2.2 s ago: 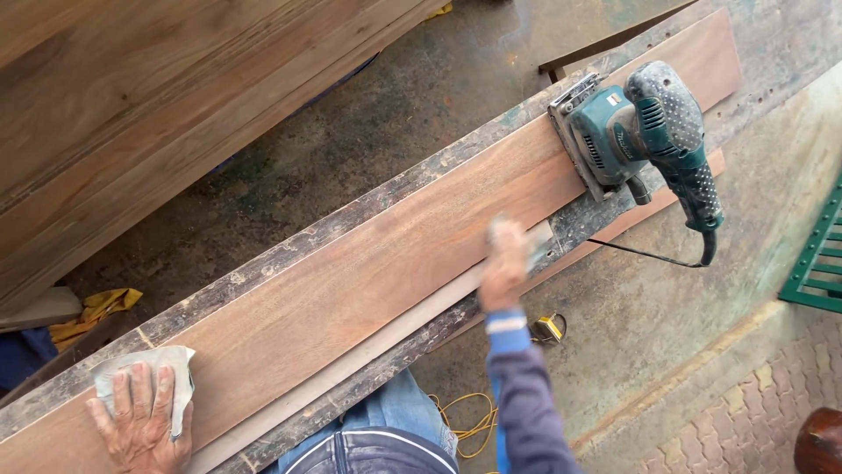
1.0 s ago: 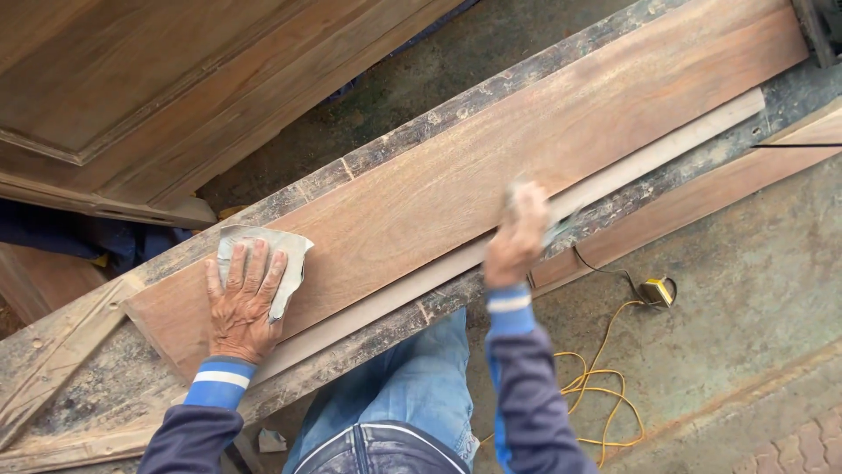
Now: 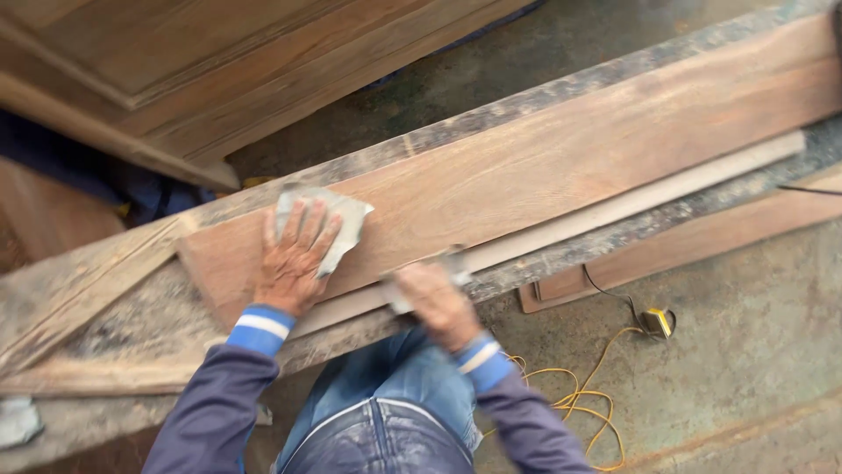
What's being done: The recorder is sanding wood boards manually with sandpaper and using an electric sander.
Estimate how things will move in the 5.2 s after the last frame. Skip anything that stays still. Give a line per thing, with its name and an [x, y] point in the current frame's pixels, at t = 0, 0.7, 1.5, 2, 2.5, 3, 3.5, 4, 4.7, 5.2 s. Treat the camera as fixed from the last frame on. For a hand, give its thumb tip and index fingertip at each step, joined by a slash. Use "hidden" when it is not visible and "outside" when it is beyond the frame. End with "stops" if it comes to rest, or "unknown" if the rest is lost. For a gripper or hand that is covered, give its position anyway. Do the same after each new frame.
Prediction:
pale rounded sandpaper sheet: [324, 224] [158, 267] [119, 364] [142, 334] [250, 285] [318, 262] [472, 175] [519, 227] [384, 428] [413, 331]
folded torn sandpaper pad: [424, 279] [374, 300] [279, 331] [351, 300] [486, 232] [736, 162] [814, 62] [713, 144] [273, 337] [243, 288]
left hand: [335, 257]/[336, 216] [165, 297]/[178, 268] [132, 384]/[147, 357] [165, 352]/[184, 330] [268, 307]/[241, 281] [368, 261]/[323, 238] [507, 194]/[484, 156] [542, 245]/[524, 212] [407, 439]/[410, 419] [423, 339]/[402, 314]
right hand: [424, 299]/[400, 278] [372, 336]/[338, 318] [283, 357]/[255, 337] [359, 330]/[318, 314] [474, 253]/[464, 222] [697, 156]/[704, 138] [766, 74]/[768, 47] [693, 176]/[683, 154] [300, 362]/[268, 373] [270, 296]/[245, 314]

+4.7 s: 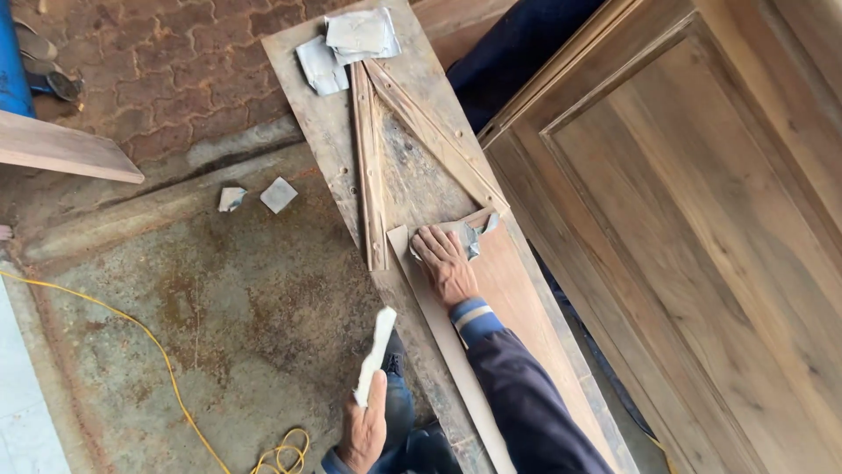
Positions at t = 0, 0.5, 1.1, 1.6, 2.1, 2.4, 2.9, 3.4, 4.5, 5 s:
pale rounded sandpaper sheet: [376, 353] [484, 367] [525, 367] [536, 383] [547, 335] [531, 376] [537, 366] [544, 342] [345, 271] [425, 285]
folded torn sandpaper pad: [450, 241] [506, 221] [491, 231] [471, 244] [461, 247] [486, 228] [513, 221] [453, 253] [497, 325] [526, 347]
left hand: [379, 380]/[386, 375] [477, 377]/[499, 356] [525, 371]/[545, 343] [515, 388]/[508, 381] [516, 389]/[507, 391] [523, 366]/[522, 365] [523, 379]/[536, 358] [523, 380]/[532, 360] [354, 296]/[353, 277] [431, 323]/[427, 301]
right hand: [425, 264]/[415, 239] [498, 241]/[479, 222] [489, 256]/[474, 237] [475, 277]/[451, 259] [447, 275]/[432, 254] [488, 245]/[471, 227] [511, 238]/[505, 218] [481, 258]/[461, 239] [476, 354]/[472, 327] [518, 378]/[509, 338]

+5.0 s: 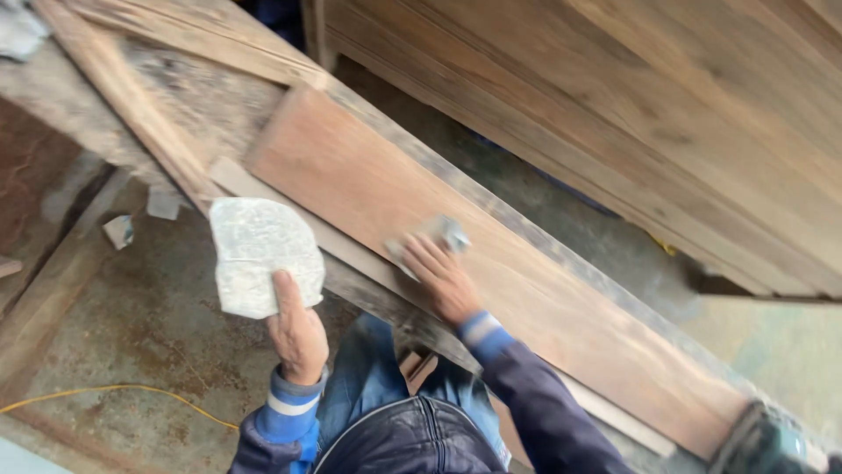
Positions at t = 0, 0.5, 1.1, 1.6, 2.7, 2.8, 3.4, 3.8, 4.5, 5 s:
pale rounded sandpaper sheet: [266, 255] [485, 309] [631, 358] [522, 274] [800, 342] outside [766, 466] [671, 400] [724, 441] [775, 458]
folded torn sandpaper pad: [426, 246] [560, 325] [639, 394] [517, 282] [782, 359] [823, 392] hidden hidden hidden hidden
teal electric sander: [776, 448] [776, 448] [776, 448] [776, 448] [708, 440] [700, 444] [689, 438] [636, 410] [675, 443] [712, 449]
left hand: [294, 290]/[284, 268] [492, 327]/[485, 306] [616, 368]/[610, 371] [509, 286]/[507, 258] [786, 360]/[770, 353] [821, 397]/[812, 381] outside/[779, 470] [655, 403]/[669, 392] [703, 452]/[714, 433] [759, 470]/[771, 454]
right hand: [436, 279]/[403, 248] [545, 349]/[544, 325] [638, 448]/[644, 421] outside outside outside [696, 471]/[705, 459] [663, 440]/[656, 402] outside/[705, 456] outside

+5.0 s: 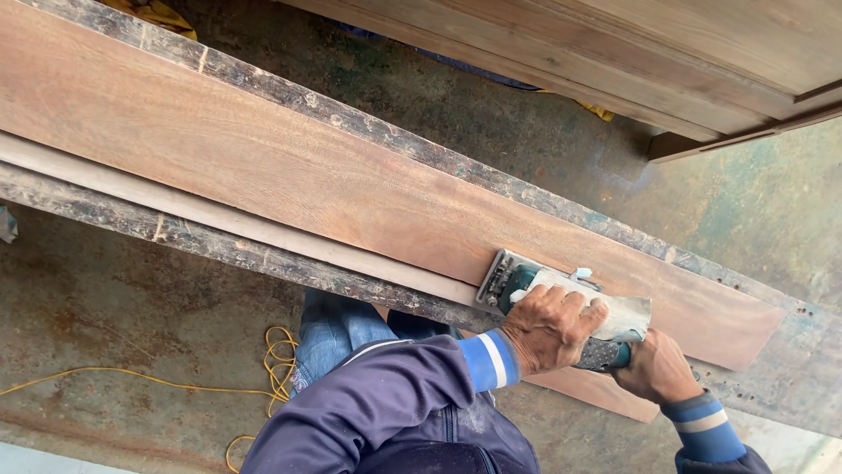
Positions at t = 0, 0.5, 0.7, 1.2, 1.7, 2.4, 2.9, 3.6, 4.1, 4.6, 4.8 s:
pale rounded sandpaper sheet: [603, 308] [516, 262] [463, 245] [315, 200] [259, 155] [493, 281] [636, 298] [567, 217] [465, 173] [350, 91] [304, 65]
teal electric sander: [576, 323] [503, 287] [457, 276] [322, 247] [266, 212] [476, 300] [599, 310] [548, 244] [458, 210] [353, 169] [311, 149]
left hand: [584, 325]/[598, 303] [496, 281]/[505, 255] [449, 266]/[453, 239] [307, 210]/[305, 191] [238, 158]/[244, 152] [474, 290]/[481, 264] [608, 300]/[624, 283] [547, 229]/[551, 208] [454, 186]/[450, 167] [329, 90]/[322, 95] [281, 65]/[275, 70]
right hand: [607, 360]/[624, 354] [541, 319]/[544, 300] [500, 304]/[492, 271] [369, 275]/[368, 242] [311, 248]/[311, 213] [502, 333]/[512, 309] [615, 347]/[628, 332] [576, 276]/[586, 254] [502, 243]/[506, 219] [389, 206]/[398, 180] [349, 188]/[356, 162]

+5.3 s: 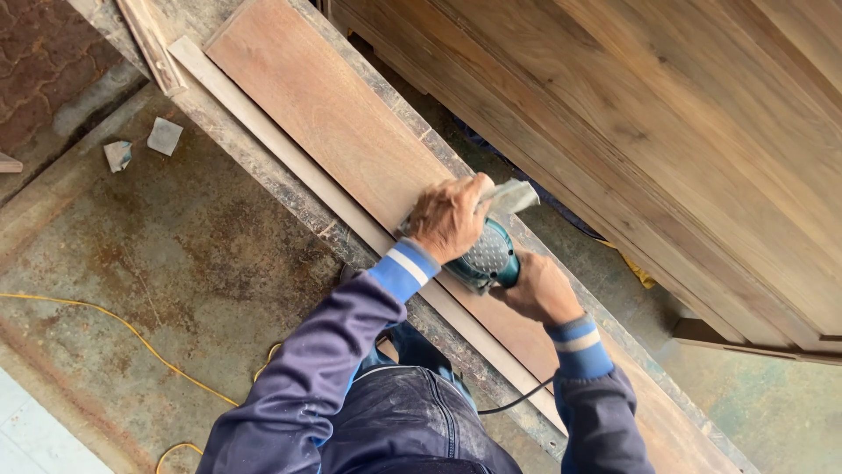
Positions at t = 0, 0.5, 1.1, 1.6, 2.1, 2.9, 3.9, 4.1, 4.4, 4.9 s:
pale rounded sandpaper sheet: [507, 198] [529, 281] [465, 210] [403, 110] [430, 165] [618, 370] [639, 313] [605, 280] [542, 226] [414, 118]
teal electric sander: [479, 250] [499, 318] [435, 263] [377, 177] [404, 221] [579, 379] [597, 331] [567, 305] [512, 262] [394, 169]
left hand: [488, 196]/[480, 193] [507, 284]/[509, 273] [445, 211]/[440, 207] [379, 106]/[375, 105] [412, 161]/[406, 153] [597, 368]/[607, 351] [617, 311]/[621, 303] [584, 283]/[586, 271] [523, 230]/[520, 219] [396, 116]/[392, 106]
right hand: [490, 288]/[496, 268] [512, 363]/[520, 345] [450, 304]/[460, 286] [385, 223]/[402, 204] [415, 261]/[427, 241] [587, 421]/[603, 409] [605, 373]/[620, 353] [580, 348]/[596, 330] [531, 304]/[547, 287] [415, 213]/[429, 191]

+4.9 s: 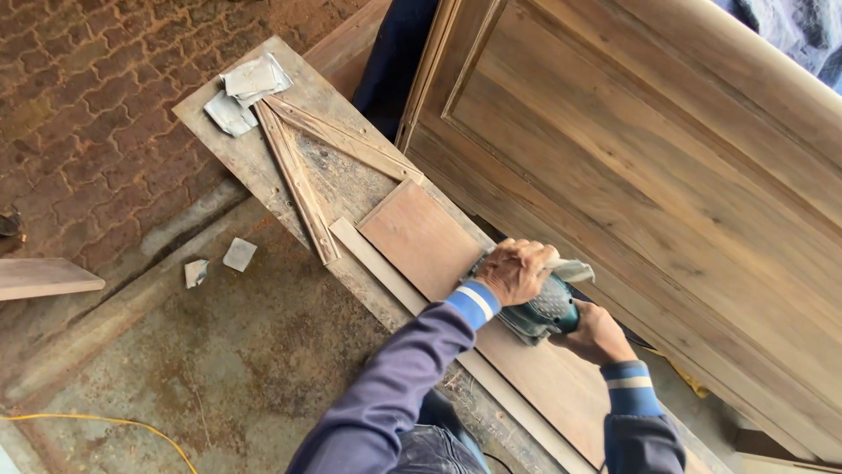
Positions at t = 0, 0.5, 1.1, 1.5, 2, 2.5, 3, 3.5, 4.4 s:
pale rounded sandpaper sheet: [568, 270] [496, 170] [473, 133] [535, 199] [649, 333] [660, 346] [567, 264] [471, 192] [463, 192]
teal electric sander: [537, 303] [472, 208] [449, 169] [506, 238] [608, 360] [620, 374] [537, 298] [448, 234] [442, 236]
left hand: [550, 266]/[547, 258] [482, 167]/[477, 159] [457, 126]/[452, 121] [524, 193]/[516, 188] [634, 329]/[629, 323] [642, 345]/[639, 337] [550, 264]/[549, 253] [453, 188]/[451, 179] [444, 186]/[440, 174]
right hand: [551, 339]/[558, 318] [483, 239]/[493, 221] [459, 206]/[468, 182] [516, 276]/[527, 261] [622, 412]/[633, 399] [634, 424]/[644, 412] [550, 339]/[561, 324] [457, 267]/[473, 255] [452, 271]/[462, 260]

